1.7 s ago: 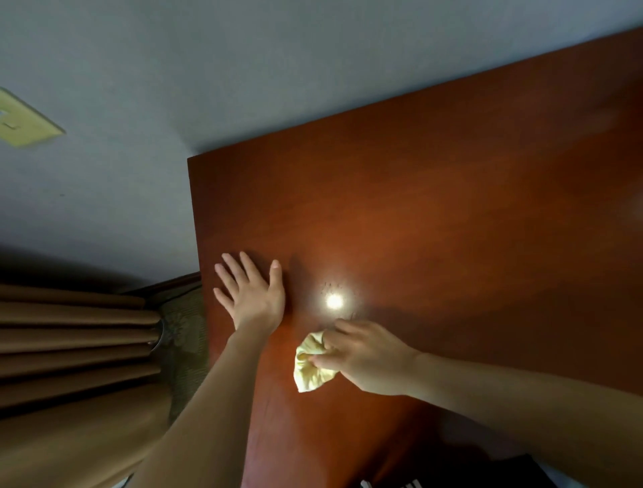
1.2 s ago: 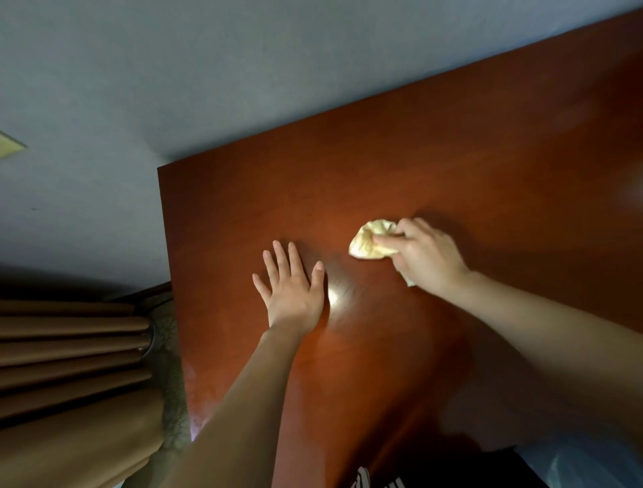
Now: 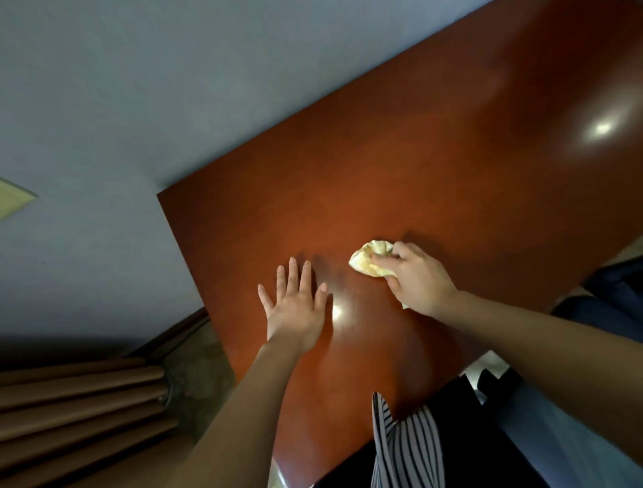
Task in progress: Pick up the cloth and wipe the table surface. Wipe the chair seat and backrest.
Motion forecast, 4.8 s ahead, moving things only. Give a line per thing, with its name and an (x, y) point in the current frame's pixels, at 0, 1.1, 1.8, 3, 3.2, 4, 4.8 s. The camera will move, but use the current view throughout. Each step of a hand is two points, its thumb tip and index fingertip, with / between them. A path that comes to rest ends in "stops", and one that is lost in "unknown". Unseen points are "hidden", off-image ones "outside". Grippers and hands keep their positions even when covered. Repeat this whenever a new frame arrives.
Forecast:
pale yellow cloth: (374, 259) (601, 269) hidden hidden hidden hidden outside
left hand: (319, 284)/(303, 260) (586, 249)/(570, 220) unknown
right hand: (386, 274)/(369, 255) outside/(602, 259) unknown

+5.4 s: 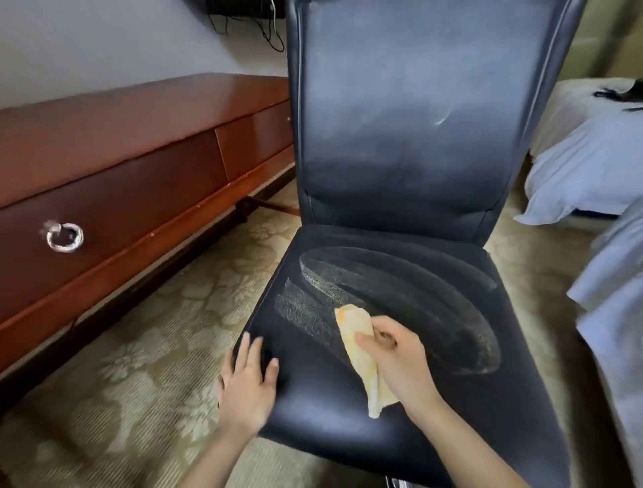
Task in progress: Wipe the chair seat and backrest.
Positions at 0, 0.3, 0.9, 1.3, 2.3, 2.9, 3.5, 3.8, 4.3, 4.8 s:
pale yellow cloth: (362, 352) (366, 352) (283, 353) (460, 376) (518, 410) (363, 377) (389, 417) (564, 420) (403, 359) (323, 411)
left hand: (271, 355)/(258, 335) (265, 366)/(245, 339) (255, 368)/(241, 339) (256, 371)/(242, 345) (262, 381)/(244, 354) (262, 384)/(247, 356) (248, 386)/(242, 358) stops
right hand: (355, 341)/(355, 340) (369, 369)/(365, 356) (290, 376)/(281, 371) (464, 401)/(463, 388) (517, 428)/(523, 417) (357, 396)/(352, 383) (406, 443)/(389, 425) (563, 438)/(567, 421) (404, 371)/(397, 354) (342, 433)/(326, 421)

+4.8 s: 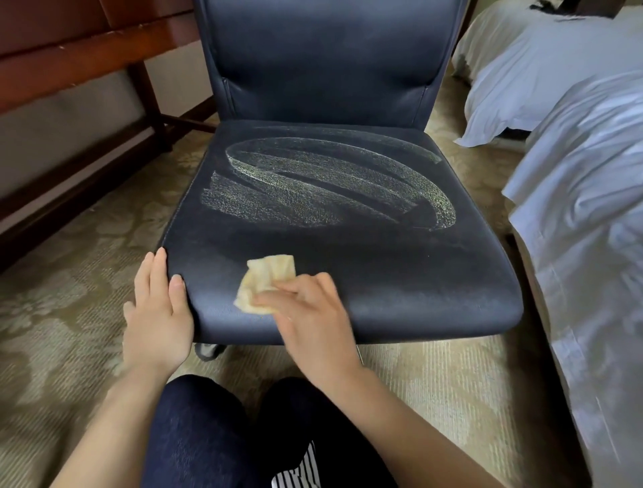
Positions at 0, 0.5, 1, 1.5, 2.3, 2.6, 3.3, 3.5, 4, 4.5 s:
pale yellow cloth: (265, 283) (406, 224) (196, 213) (258, 391) (129, 267) (128, 273) (212, 356) (150, 345) (141, 250) (214, 264)
left hand: (172, 276)/(160, 248) (176, 276)/(165, 248) (166, 289)/(155, 257) (160, 298)/(141, 271) (148, 311)/(147, 284) (153, 317)/(173, 312) (151, 308)/(203, 303) (130, 323)/(183, 303) (158, 289)/(181, 298) (157, 281)/(147, 287)
right hand: (290, 303)/(271, 293) (401, 234)/(402, 221) (190, 224)/(178, 216) (278, 397)/(281, 400) (141, 261)/(134, 267) (155, 275)/(147, 286) (232, 341)/(248, 336) (153, 338)/(176, 332) (173, 258)/(167, 268) (221, 262)/(218, 261)

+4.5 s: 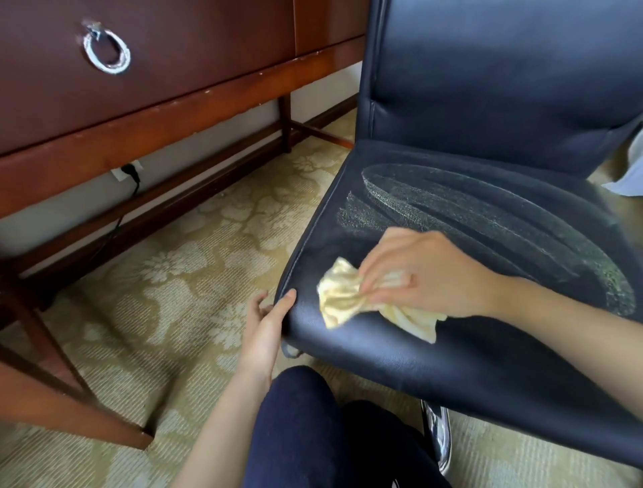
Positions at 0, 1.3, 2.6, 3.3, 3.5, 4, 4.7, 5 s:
pale yellow cloth: (360, 297) (373, 232) (439, 278) (421, 205) (432, 253) (400, 268) (381, 205) (374, 198)
left hand: (291, 289)/(276, 288) (332, 229)/(325, 217) (326, 231)/(319, 217) (324, 233)/(318, 221) (324, 232)/(319, 219) (324, 233)/(319, 220) (317, 236)/(318, 223) (307, 243)/(308, 221)
right hand: (366, 297)/(365, 295) (404, 256)/(389, 228) (392, 204)/(394, 196) (448, 235)/(431, 226) (466, 262)/(462, 259) (401, 249)/(367, 215) (377, 210)/(370, 214) (360, 204)/(360, 193)

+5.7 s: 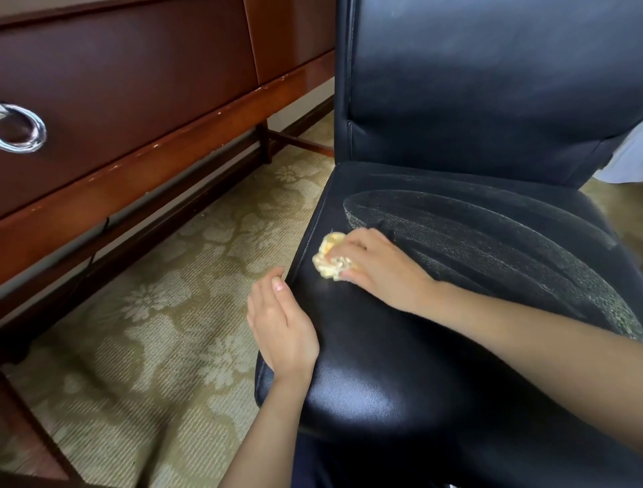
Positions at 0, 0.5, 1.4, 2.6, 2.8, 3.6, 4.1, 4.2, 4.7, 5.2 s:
pale yellow cloth: (334, 257) (336, 207) (331, 211) (389, 267) (418, 221) (381, 259) (475, 286) (507, 276) (579, 286) (560, 417)
left hand: (271, 284)/(283, 266) (267, 272)/(275, 258) (250, 248)/(268, 237) (319, 244)/(306, 221) (329, 235)/(317, 214) (326, 232)/(317, 216) (331, 234)/(323, 218) (334, 232)/(328, 220) (407, 258)/(404, 226) (484, 317)/(475, 284)
right hand: (340, 266)/(332, 247) (336, 214)/(335, 198) (345, 214)/(333, 203) (413, 284)/(397, 271) (435, 227)/(422, 214) (396, 280)/(374, 269) (487, 310)/(478, 299) (522, 299)/(520, 293) (592, 306)/(590, 298) (571, 443)/(554, 419)

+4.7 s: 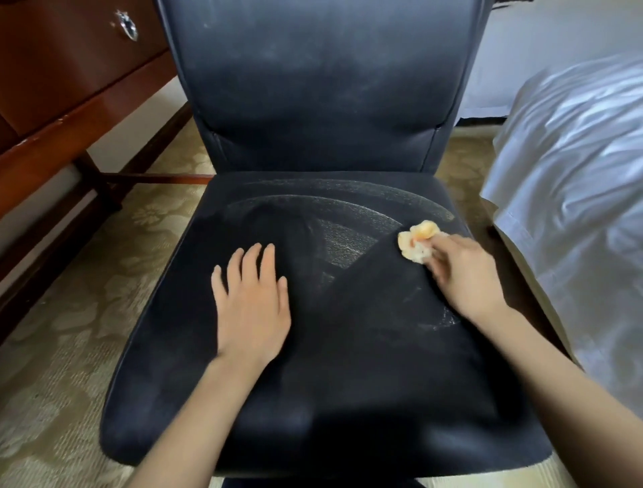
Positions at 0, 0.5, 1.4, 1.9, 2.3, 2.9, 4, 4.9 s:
pale yellow cloth: (420, 242) (437, 363) (469, 255) (516, 418) (459, 261) (403, 298) (384, 242) (347, 244)
left hand: (277, 276)/(265, 244) (359, 304)/(345, 274) (358, 304)/(344, 276) (354, 305)/(336, 274) (335, 296)/(323, 265) (331, 293)/(316, 264) (301, 273)/(287, 252) (270, 273)/(253, 255)
right hand: (433, 256)/(430, 250) (450, 380)/(433, 368) (477, 269)/(473, 257) (529, 428)/(508, 408) (470, 264)/(466, 254) (396, 319)/(392, 292) (384, 248)/(386, 230) (349, 245)/(350, 231)

